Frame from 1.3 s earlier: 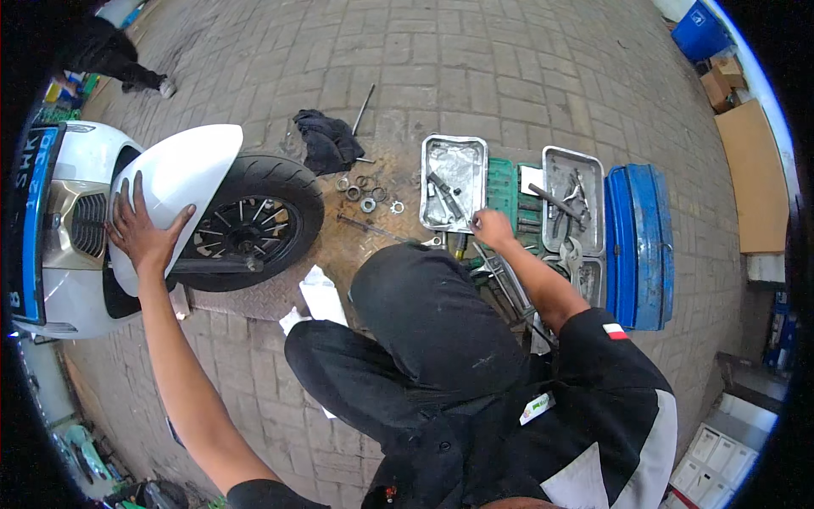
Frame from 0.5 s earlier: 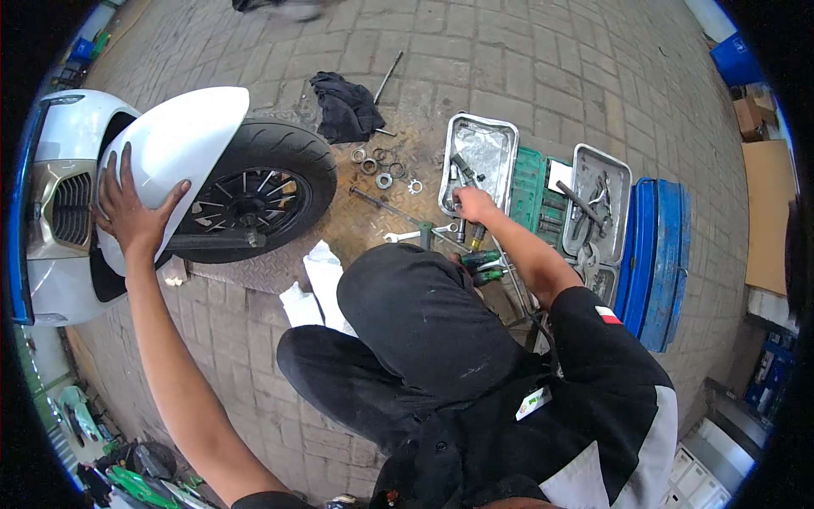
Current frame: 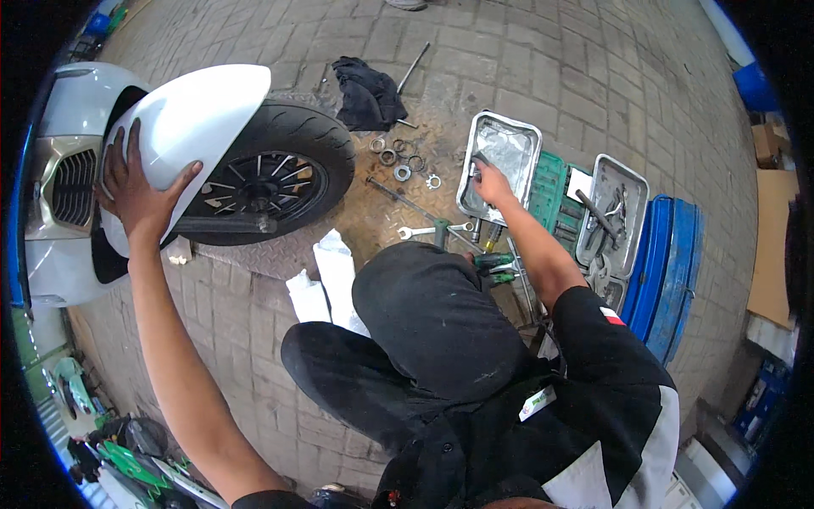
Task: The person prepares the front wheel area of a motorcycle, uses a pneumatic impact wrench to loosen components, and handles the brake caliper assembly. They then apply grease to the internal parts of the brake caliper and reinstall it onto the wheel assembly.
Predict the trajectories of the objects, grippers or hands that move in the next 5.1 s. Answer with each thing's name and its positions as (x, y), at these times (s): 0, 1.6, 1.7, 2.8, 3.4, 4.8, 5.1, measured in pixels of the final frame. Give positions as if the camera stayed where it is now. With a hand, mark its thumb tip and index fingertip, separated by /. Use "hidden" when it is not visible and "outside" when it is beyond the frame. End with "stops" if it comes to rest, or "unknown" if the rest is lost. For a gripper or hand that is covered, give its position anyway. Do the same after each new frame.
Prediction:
silver combination wrench: (430, 230) (430, 230) (430, 230) (487, 225) (513, 185) stops
deep steel socket: hidden hidden hidden hidden (485, 228) (495, 189) (495, 189)
bunch of long T-wrench and screwdrivers: (429, 214) (429, 214) (429, 214) (429, 214) (429, 214) (449, 247) (472, 259)
right hand: (475, 179)/(477, 160) (460, 245)/(456, 230) (460, 246)/(457, 230) (507, 229)/(510, 232) (488, 232)/(493, 221) (478, 279)/(477, 265) (492, 285)/(489, 269)

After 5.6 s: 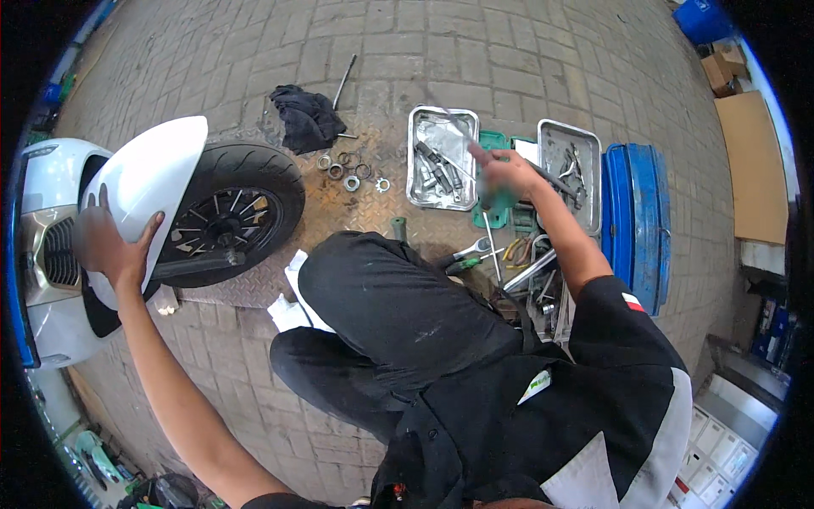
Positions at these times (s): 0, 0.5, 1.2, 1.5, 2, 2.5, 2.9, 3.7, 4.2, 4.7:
white scooter's front fender and wheel: (184, 210) (184, 210) (184, 210) (184, 210) (184, 210) (175, 207) (171, 252) (177, 302) (176, 293) (175, 291)
bunch of long T-wrench and screwdrivers: (476, 146) (468, 139) (460, 144) (452, 146) (451, 145) (454, 140) (454, 140) (454, 140) (461, 146) (450, 144)
left hand: (154, 215)/(102, 185) (159, 216)/(103, 187) (160, 212)/(103, 182) (160, 213)/(103, 183) (152, 206)/(100, 183) (217, 126)/(171, 118) (207, 248)/(168, 213) (211, 383)/(174, 361) (211, 379)/(170, 363) (214, 376)/(167, 366)
right hand: (486, 167)/(483, 169) (461, 148)/(462, 146) (466, 165)/(483, 157) (469, 154)/(479, 153) (453, 169)/(461, 152) (456, 195)/(457, 184) (448, 191)/(457, 180) (456, 194)/(451, 173) (474, 170)/(474, 156) (500, 246)/(499, 234)

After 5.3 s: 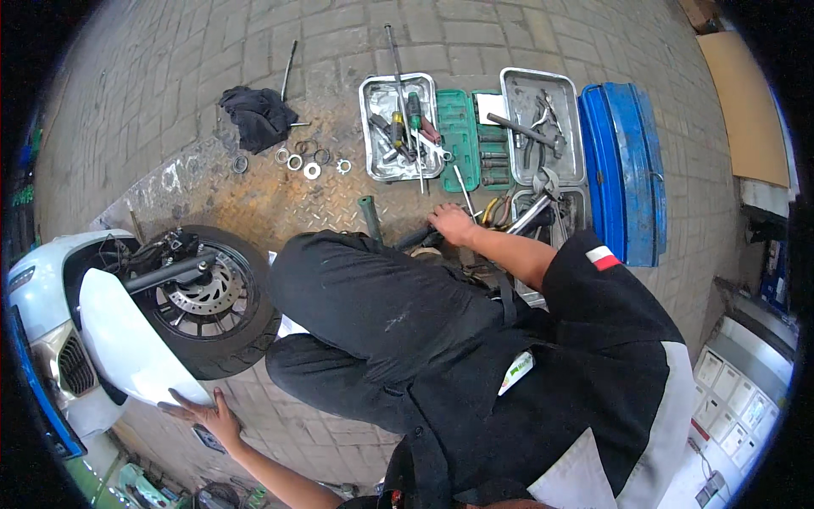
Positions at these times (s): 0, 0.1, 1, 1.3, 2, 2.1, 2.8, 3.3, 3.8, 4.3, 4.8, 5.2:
black-handled ratchet and green screwdriver: (425, 234) (425, 235) (412, 108) stops
large adjustable wrench: (551, 201) (551, 201) (551, 201) (551, 201) (549, 226) (548, 227) (536, 239) (580, 233) stops
steel T-handle socket wrench: (467, 199) (467, 199) (467, 199) (467, 199) (467, 199) (467, 199) (467, 199) (467, 199) (467, 199) (467, 199) (467, 199) (479, 217)
left hand: (214, 388)/(169, 391) (212, 387)/(169, 391) (212, 386)/(168, 390) (215, 384)/(167, 389) (198, 369)/(156, 382) (198, 366)/(155, 381) (203, 365)/(157, 379) (208, 366)/(157, 379) (214, 367)/(158, 378) unknown
right hand: (447, 231)/(434, 220) (444, 233)/(432, 221) (417, 132)/(424, 108) (529, 162)/(529, 155) (534, 263)/(565, 253) (531, 265)/(559, 254) (510, 261)/(529, 256) (558, 265)/(576, 256) (524, 247)/(541, 237) (511, 216)/(516, 208) (420, 205)/(412, 192) (488, 278)/(484, 273)

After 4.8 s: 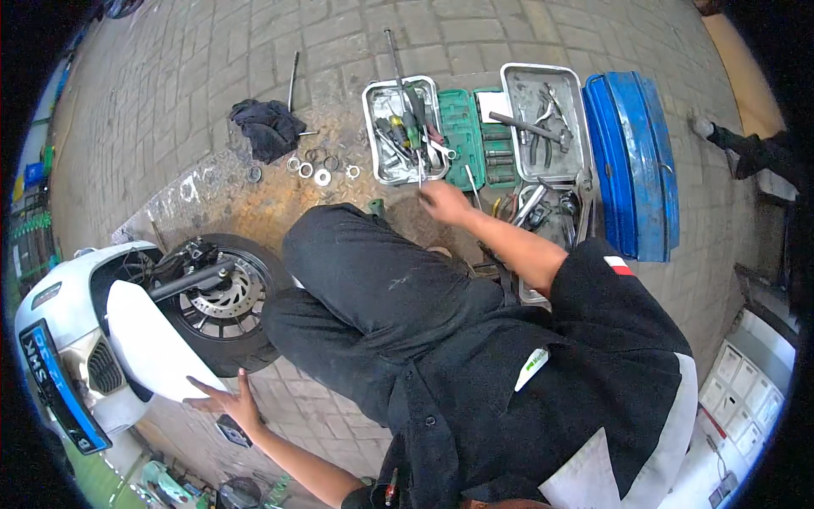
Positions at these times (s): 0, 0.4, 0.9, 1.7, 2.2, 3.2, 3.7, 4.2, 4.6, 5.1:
steel T-handle socket wrench: (476, 195) (491, 215) (578, 204) hidden hidden hidden hidden hidden hidden hidden
steel socket with adapter: hidden hidden hidden hidden hidden hidden hidden (552, 175) (503, 151) hidden
right hand: (430, 205)/(422, 193) (501, 274)/(497, 269) (556, 257)/(555, 250) (429, 161)/(418, 137) (425, 156)/(428, 140) (437, 164)/(419, 148) (491, 136)/(486, 117) (552, 173)/(555, 165) (501, 154)/(500, 142) (500, 127)/(497, 109)

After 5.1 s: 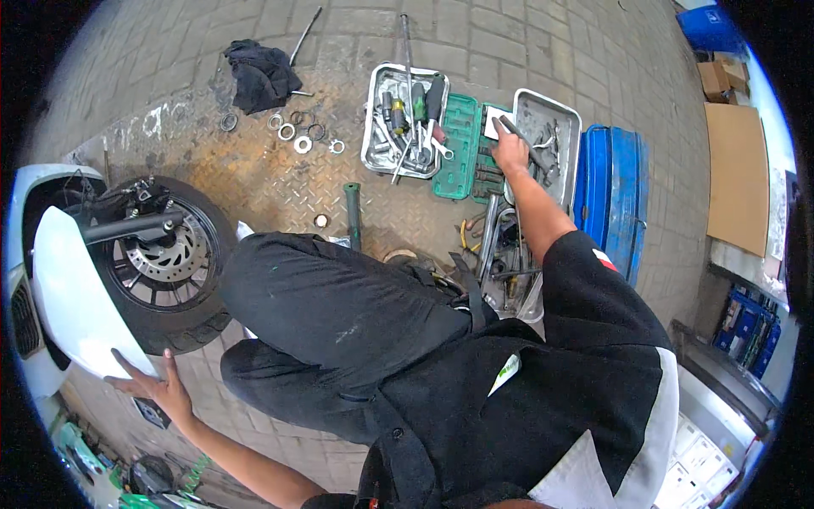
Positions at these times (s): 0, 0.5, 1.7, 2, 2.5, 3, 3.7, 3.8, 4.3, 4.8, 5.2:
white paper card: (499, 122) (537, 144) (542, 181) stops
steel socket with adapter: hidden hidden (486, 171) (444, 138) (186, 337) outside outside outside outside outside outside
left hand: (163, 349)/(113, 352) (161, 349)/(113, 352) (169, 349)/(115, 352) (178, 342)/(119, 347) (196, 364)/(134, 349) outside outside outside outside outside outside
right hand: (495, 145)/(497, 126) (547, 150)/(546, 149) (491, 178)/(492, 162) (440, 138)/(445, 133) (191, 340)/(168, 320) outside outside outside outside (291, 482)/(284, 475) (295, 473)/(292, 470)

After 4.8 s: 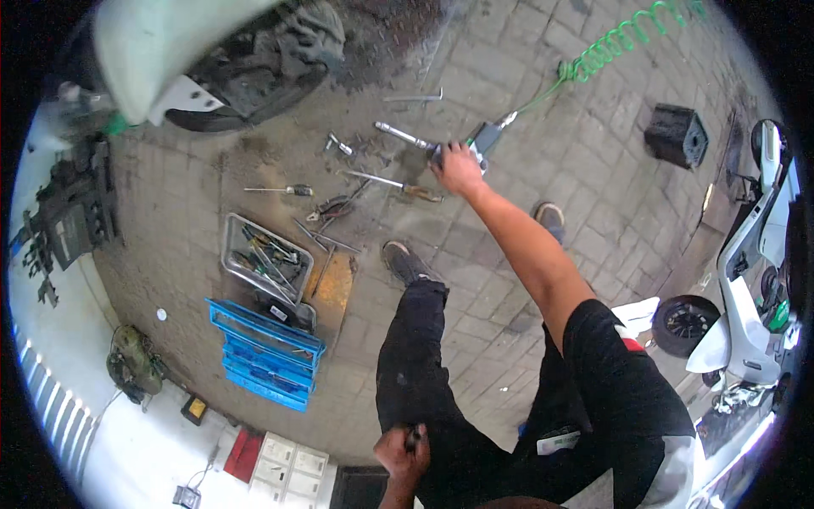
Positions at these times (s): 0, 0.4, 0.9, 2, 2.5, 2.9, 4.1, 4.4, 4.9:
steel socket with adapter: (412, 439) (364, 458) (363, 445) (503, 410) hidden hidden hidden hidden (702, 505)
pneumatic impact wrench: (466, 153) (464, 163) (461, 164) (567, 386) hidden hidden (676, 499) (675, 480) (678, 480)
chrome socket extension: (401, 134) (390, 138) (375, 159) (375, 159) hidden hidden hidden hidden hidden
left hand: (422, 424)/(413, 435) (371, 435)/(362, 442) (371, 430)/(361, 440) (526, 404)/(499, 407) unknown
right hand: (433, 163)/(446, 152) (417, 153)/(420, 146) (446, 159)/(453, 140) (583, 405)/(583, 360) unknown

